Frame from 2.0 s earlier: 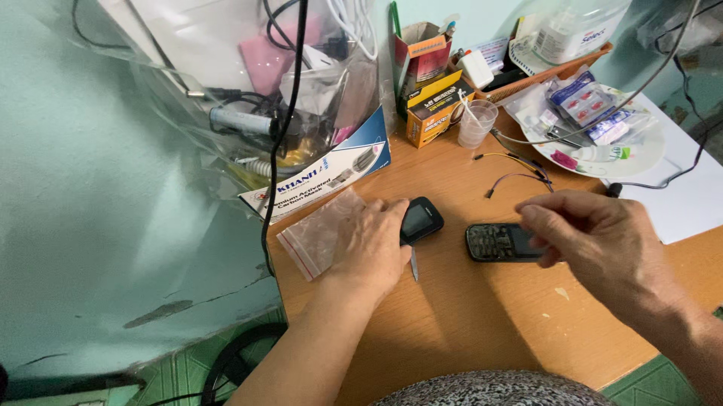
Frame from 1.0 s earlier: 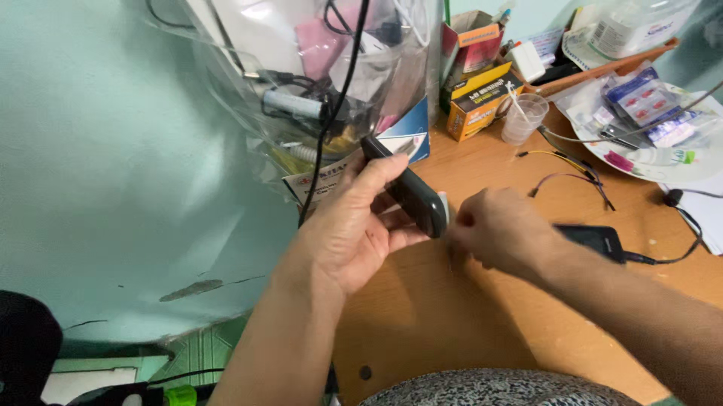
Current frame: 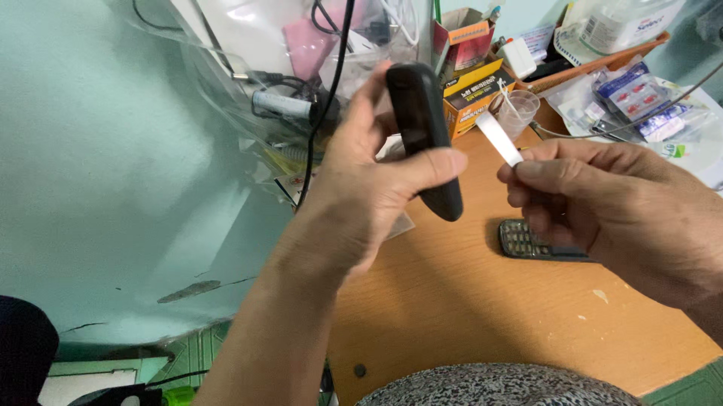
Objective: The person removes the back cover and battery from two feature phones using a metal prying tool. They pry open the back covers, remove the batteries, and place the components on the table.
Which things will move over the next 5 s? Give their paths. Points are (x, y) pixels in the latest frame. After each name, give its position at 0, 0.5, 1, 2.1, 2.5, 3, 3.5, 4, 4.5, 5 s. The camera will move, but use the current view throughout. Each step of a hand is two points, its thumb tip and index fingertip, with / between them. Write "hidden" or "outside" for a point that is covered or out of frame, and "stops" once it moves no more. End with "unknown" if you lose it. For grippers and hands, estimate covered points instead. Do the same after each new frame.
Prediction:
black feature phone with dark keypad: (426, 140) (436, 128) (442, 141) (410, 145) (423, 157) (424, 158) (432, 158) (429, 152) (432, 155) (428, 163)
flat metal prying tool: (506, 148) (515, 117) (529, 95) (502, 167) (512, 160) (510, 166) (527, 155) (484, 171) (477, 178) (479, 182)
left hand: (457, 152)/(410, 63) (457, 169)/(452, 74) (444, 183)/(463, 86) (410, 116)/(372, 91) (388, 119)/(407, 131) (387, 123)/(408, 135) (425, 127)/(391, 90) (442, 125)/(392, 69) (460, 136)/(404, 75) (460, 144)/(404, 81)
right hand: (538, 169)/(513, 187) (541, 127)/(515, 141) (520, 130)/(517, 157) (529, 180)/(506, 171) (526, 173)/(506, 167) (529, 184)/(510, 167) (550, 167)/(524, 172) (499, 182)/(481, 175) (498, 197)/(489, 176) (483, 190)/(480, 187)

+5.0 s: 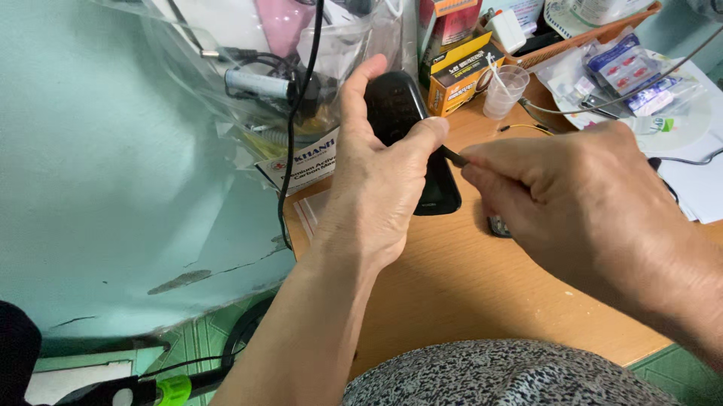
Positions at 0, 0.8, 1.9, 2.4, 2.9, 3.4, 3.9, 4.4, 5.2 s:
black feature phone with dark keypad: (413, 144) (421, 148) (434, 158) (439, 160) (444, 161) (443, 162) (450, 164) (447, 156) (447, 163)
flat metal prying tool: (456, 159) (467, 154) (466, 146) (477, 145) (477, 126) (477, 129) (484, 125) (481, 117) (489, 108)
left hand: (445, 122)/(385, 56) (415, 81)/(396, 65) (466, 171)/(410, 73) (471, 172)/(417, 78) (478, 175)/(427, 77) (472, 180)/(432, 78) (486, 175)/(435, 83) (486, 163)/(435, 74) (475, 184)/(441, 73)
right hand: (471, 171)/(468, 168) (466, 158)/(499, 203) (484, 162)/(486, 161) (476, 153)/(503, 200) (492, 145)/(505, 168) (494, 149)/(492, 149) (487, 137)/(484, 165) (482, 129)/(474, 137) (498, 107)/(495, 131)

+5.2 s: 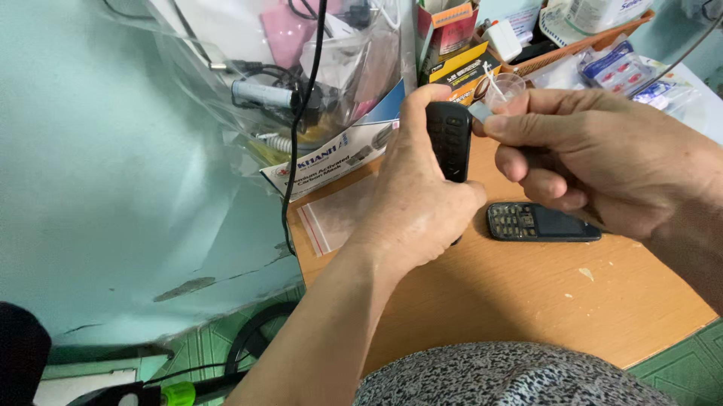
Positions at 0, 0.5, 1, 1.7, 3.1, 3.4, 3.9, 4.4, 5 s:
black feature phone with dark keypad: (447, 169) (438, 168) (436, 175) (420, 177) (436, 199) (433, 212) (425, 217) (445, 205) (459, 165)
flat metal prying tool: (487, 116) (494, 131) (493, 146) (489, 150) (512, 185) (506, 192) (499, 204) (522, 176) (541, 150)
left hand: (475, 189)/(441, 84) (447, 206)/(444, 100) (435, 211)/(452, 122) (431, 208)/(455, 128) (456, 222)/(477, 163) (457, 241)/(474, 183) (450, 245)/(468, 194) (466, 227)/(480, 130) (450, 143)/(422, 168)
right hand: (496, 116)/(494, 139) (497, 131)/(502, 143) (505, 151)/(514, 167) (493, 156)/(498, 177) (507, 187)/(517, 206) (503, 192)/(517, 220) (505, 200)/(513, 228) (495, 190)/(522, 224) (502, 166)/(501, 178)

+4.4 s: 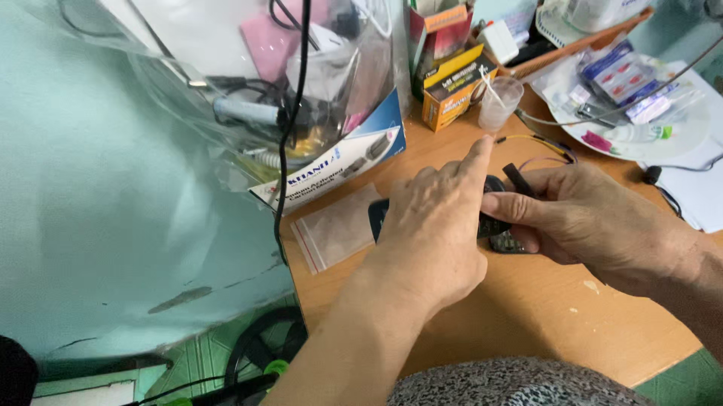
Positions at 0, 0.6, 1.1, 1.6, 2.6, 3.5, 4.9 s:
black feature phone with dark keypad: (441, 214) (454, 173) (454, 142) (449, 143) (446, 141) (408, 180) (424, 178)
flat metal prying tool: (521, 184) (540, 158) (543, 123) (528, 141) (525, 133) (480, 178) (491, 177)
left hand: (462, 239)/(475, 137) (444, 152)/(417, 175) (437, 99)/(457, 118) (438, 98)/(455, 123) (441, 96)/(451, 114) (422, 142)/(399, 157) (433, 141)/(433, 159)
right hand: (492, 199)/(521, 233) (499, 175)/(499, 186) (566, 143)/(542, 157) (542, 155)/(532, 148) (535, 144)/(528, 137) (497, 188)/(492, 177) (508, 189)/(496, 190)

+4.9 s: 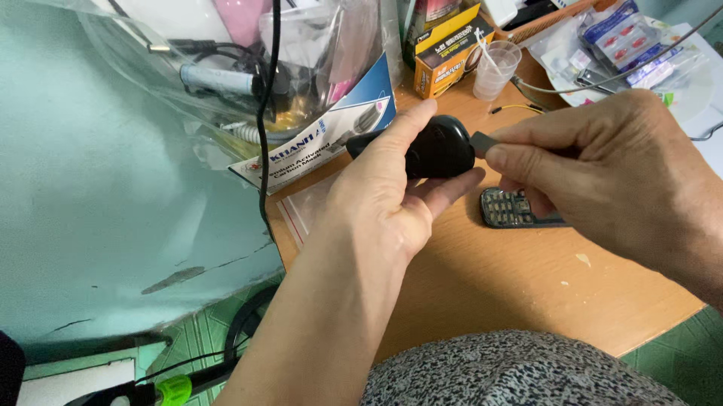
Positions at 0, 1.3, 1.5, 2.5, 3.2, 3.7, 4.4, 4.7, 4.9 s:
black feature phone with dark keypad: (415, 150) (411, 147) (411, 147) (412, 139) (407, 119) (422, 92) (409, 85) (406, 100) (409, 106)
flat metal prying tool: (486, 147) (488, 148) (486, 148) (494, 144) (498, 129) (520, 96) (497, 126) (486, 142) (491, 145)
left hand: (424, 108)/(425, 129) (425, 107)/(419, 124) (419, 108)/(416, 125) (436, 98)/(389, 120) (443, 83)/(382, 82) (443, 65)/(350, 56) (450, 86)/(339, 38) (446, 103)/(342, 45) (449, 105)/(343, 55)
right hand: (504, 159)/(491, 160) (506, 159)/(498, 145) (503, 160)/(493, 149) (505, 155)/(498, 147) (516, 147)/(503, 134) (540, 106)/(529, 99) (511, 134)/(510, 118) (506, 157)/(505, 143) (500, 152)/(488, 151)

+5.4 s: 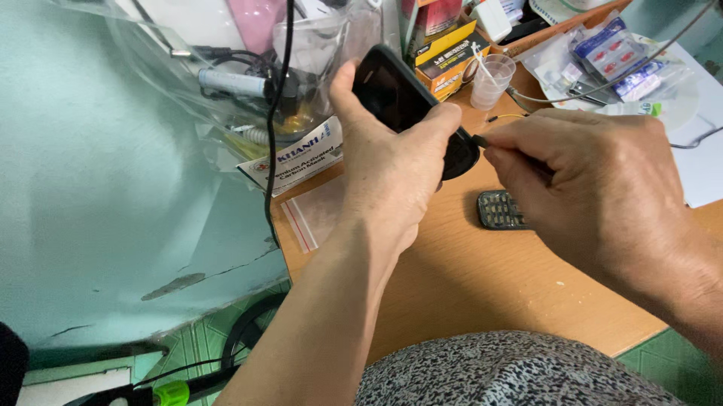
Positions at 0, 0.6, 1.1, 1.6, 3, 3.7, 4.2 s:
black feature phone with dark keypad: (415, 113) (424, 126) (431, 125) (442, 124) (434, 103) stops
flat metal prying tool: (481, 142) (480, 148) (483, 138) (492, 153) (483, 128) (476, 126) (476, 100)
left hand: (452, 113)/(354, 68) (459, 128)/(368, 75) (466, 126)/(369, 87) (484, 172)/(383, 67) (489, 138)/(369, 38) (487, 148)/(393, 11) (496, 132)/(392, 28)
right hand: (495, 153)/(495, 139) (490, 151)/(479, 153) (496, 144)/(488, 141) (503, 160)/(499, 167) (505, 137)/(497, 132) (488, 128)/(481, 136) (495, 106)/(488, 99)

